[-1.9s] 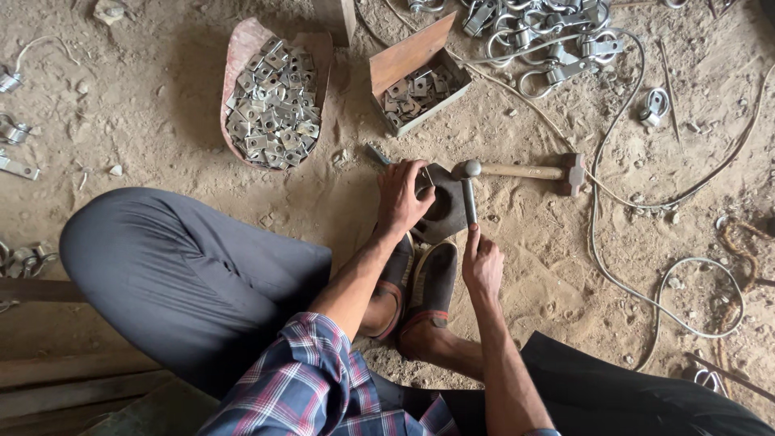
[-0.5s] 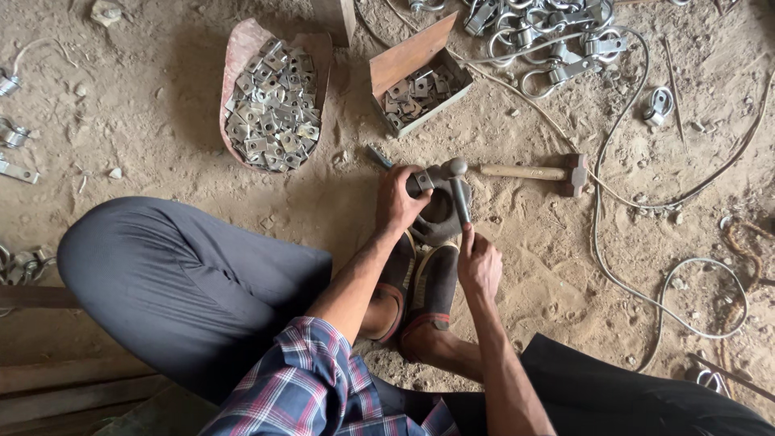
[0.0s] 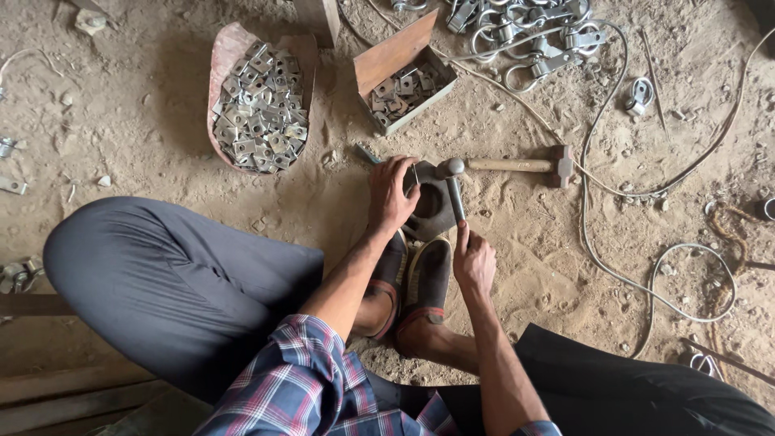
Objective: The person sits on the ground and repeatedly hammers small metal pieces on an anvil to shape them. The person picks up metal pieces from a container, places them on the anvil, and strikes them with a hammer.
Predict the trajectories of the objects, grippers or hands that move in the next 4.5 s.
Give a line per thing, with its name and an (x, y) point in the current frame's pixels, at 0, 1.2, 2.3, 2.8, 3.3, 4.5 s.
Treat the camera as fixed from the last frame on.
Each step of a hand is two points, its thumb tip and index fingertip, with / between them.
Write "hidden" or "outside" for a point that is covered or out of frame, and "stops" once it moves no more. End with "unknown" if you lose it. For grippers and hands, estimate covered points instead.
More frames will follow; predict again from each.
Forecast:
ball-peen hammer with metal handle: (455, 193) (428, 195) (452, 192) (453, 194) (452, 193) (446, 188)
left hand: (417, 187)/(414, 159) (432, 198)/(380, 142) (416, 182)/(409, 153) (416, 182)/(408, 155) (424, 184)/(412, 156) (429, 184)/(417, 161)
right hand: (464, 223)/(462, 248) (441, 225)/(450, 248) (462, 223)/(461, 249) stops

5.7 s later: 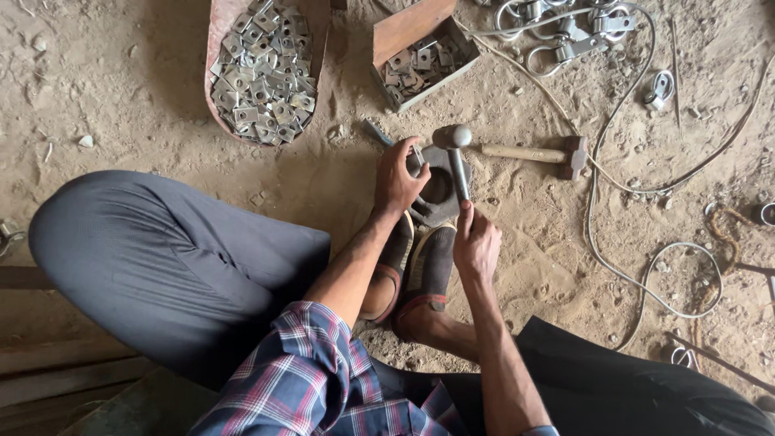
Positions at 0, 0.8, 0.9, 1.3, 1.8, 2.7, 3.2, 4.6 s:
ball-peen hammer with metal handle: (458, 168) (456, 178) (456, 176) (454, 175) (455, 175) (453, 174) (451, 176) (444, 175)

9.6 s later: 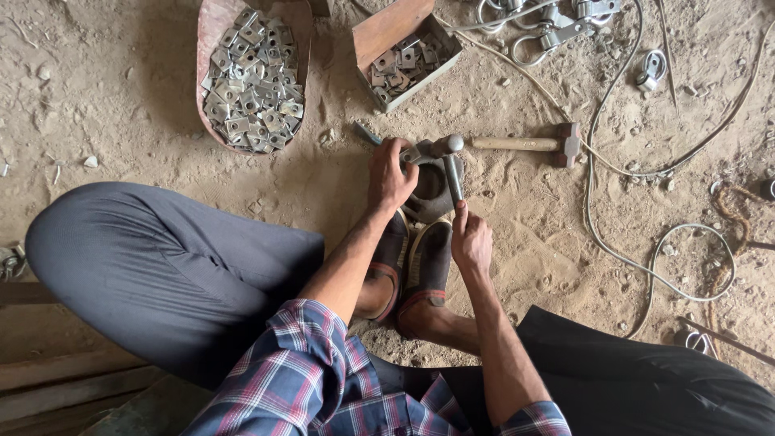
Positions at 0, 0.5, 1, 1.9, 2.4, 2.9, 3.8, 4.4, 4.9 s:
right hand: (462, 203)/(458, 234) (461, 203)/(457, 234) (460, 203)/(456, 234) (460, 201)/(455, 221) (453, 201)/(451, 226) (454, 202)/(450, 220) (452, 206)/(448, 230) stops

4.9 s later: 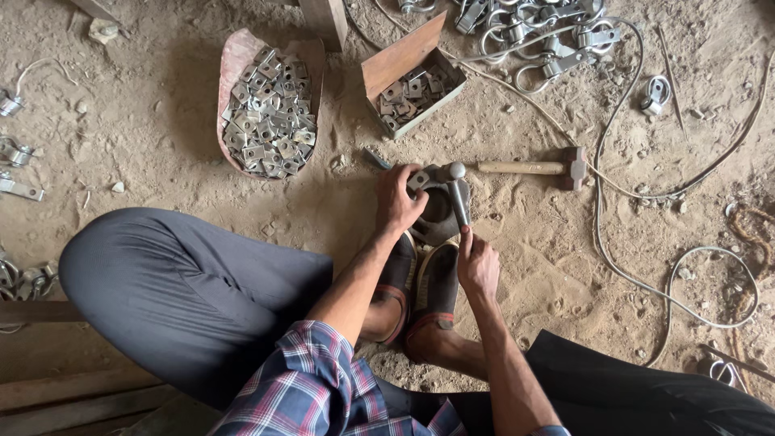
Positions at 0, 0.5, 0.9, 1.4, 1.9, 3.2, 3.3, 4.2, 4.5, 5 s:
right hand: (467, 228)/(464, 253) (465, 228)/(463, 247) (467, 228)/(463, 253) (466, 228)/(461, 255) (466, 228)/(459, 248) (464, 228)/(458, 247) (464, 228)/(457, 247) (462, 219)/(458, 244) (463, 217)/(458, 236) (457, 225)/(459, 243)

